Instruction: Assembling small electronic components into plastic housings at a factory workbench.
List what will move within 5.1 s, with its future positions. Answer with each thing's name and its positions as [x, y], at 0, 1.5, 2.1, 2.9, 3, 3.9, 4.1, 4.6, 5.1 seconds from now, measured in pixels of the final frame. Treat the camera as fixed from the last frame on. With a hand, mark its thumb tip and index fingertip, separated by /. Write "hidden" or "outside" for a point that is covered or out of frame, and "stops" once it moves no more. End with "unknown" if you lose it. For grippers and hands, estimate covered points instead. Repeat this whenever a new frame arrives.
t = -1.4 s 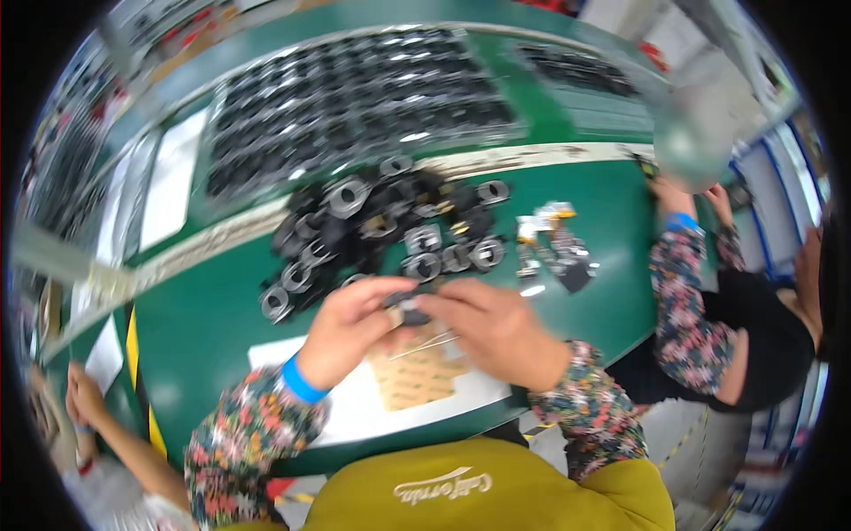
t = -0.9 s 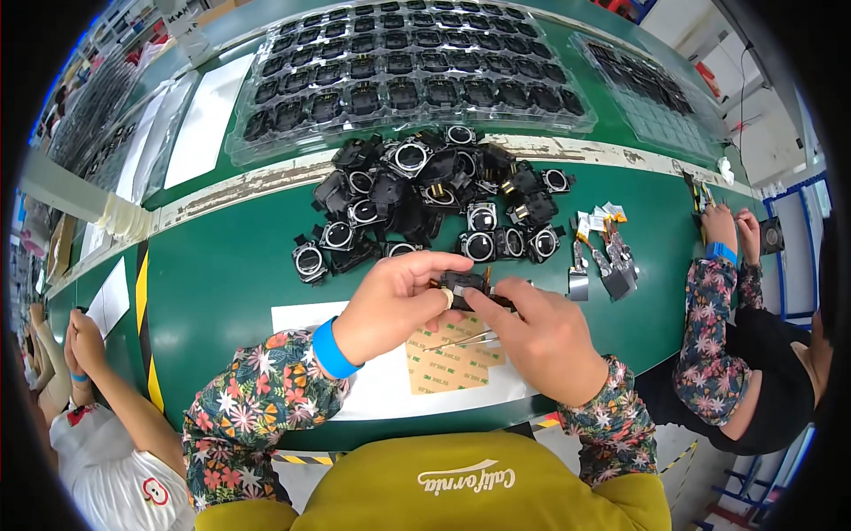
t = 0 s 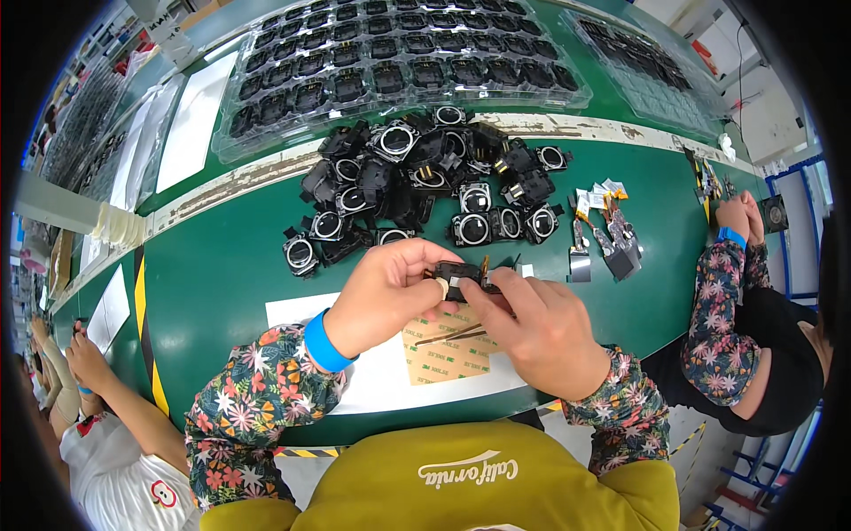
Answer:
black plastic housing with flex cable and display: [459, 280] [452, 286] [450, 286] [456, 278] [451, 265] [456, 262] [457, 260] [480, 256] [475, 264]
metal tweezers: [452, 336] [606, 311] [560, 297] [592, 263] [571, 256] [553, 319] [533, 321] [481, 286] [432, 253]
small tan adhesive square: hidden [496, 344] [496, 344] [508, 304] [472, 288] [456, 277] [454, 275] hidden hidden
left hand: [438, 289]/[463, 266] [435, 283]/[440, 269] [440, 283]/[445, 267] [434, 276]/[441, 259] [434, 270]/[439, 253] [441, 270]/[441, 251] [443, 270]/[442, 251] [406, 262]/[403, 246] [412, 273]/[418, 247]
right hand: [501, 314]/[476, 284] [574, 337]/[540, 327] [528, 310]/[525, 303] [581, 245]/[561, 253] [561, 238]/[538, 241] [499, 296]/[498, 281] [484, 308]/[484, 289] [433, 325]/[444, 293] [446, 271]/[458, 247]

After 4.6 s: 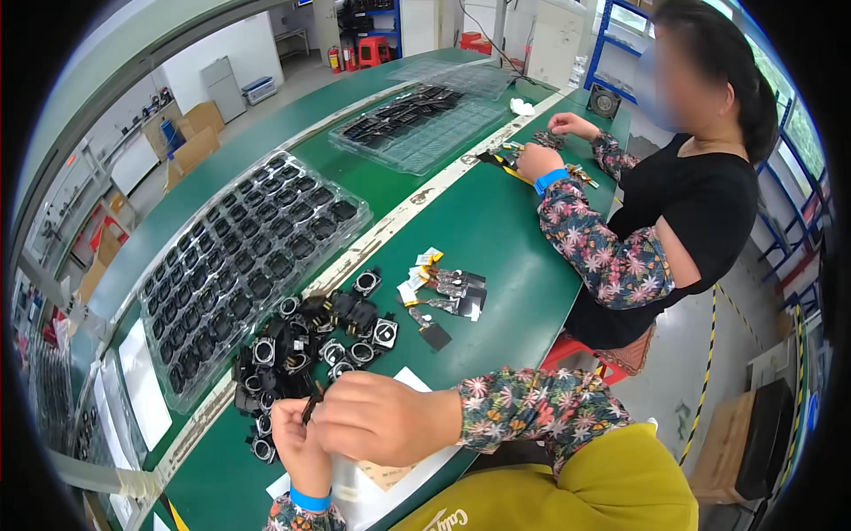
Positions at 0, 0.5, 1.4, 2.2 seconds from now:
black plastic housing with flex cable and display: [314, 402] [326, 403] [267, 423] [192, 525]
metal tweezers: [351, 409] [314, 409] [355, 388] [453, 260]
left hand: [320, 417]/[309, 410] [327, 422]/[316, 406] [278, 417]/[267, 396] [271, 460]/[250, 438]
right hand: [338, 447]/[319, 429] [340, 410]/[333, 393] [334, 408]/[323, 380] [444, 274]/[450, 269]

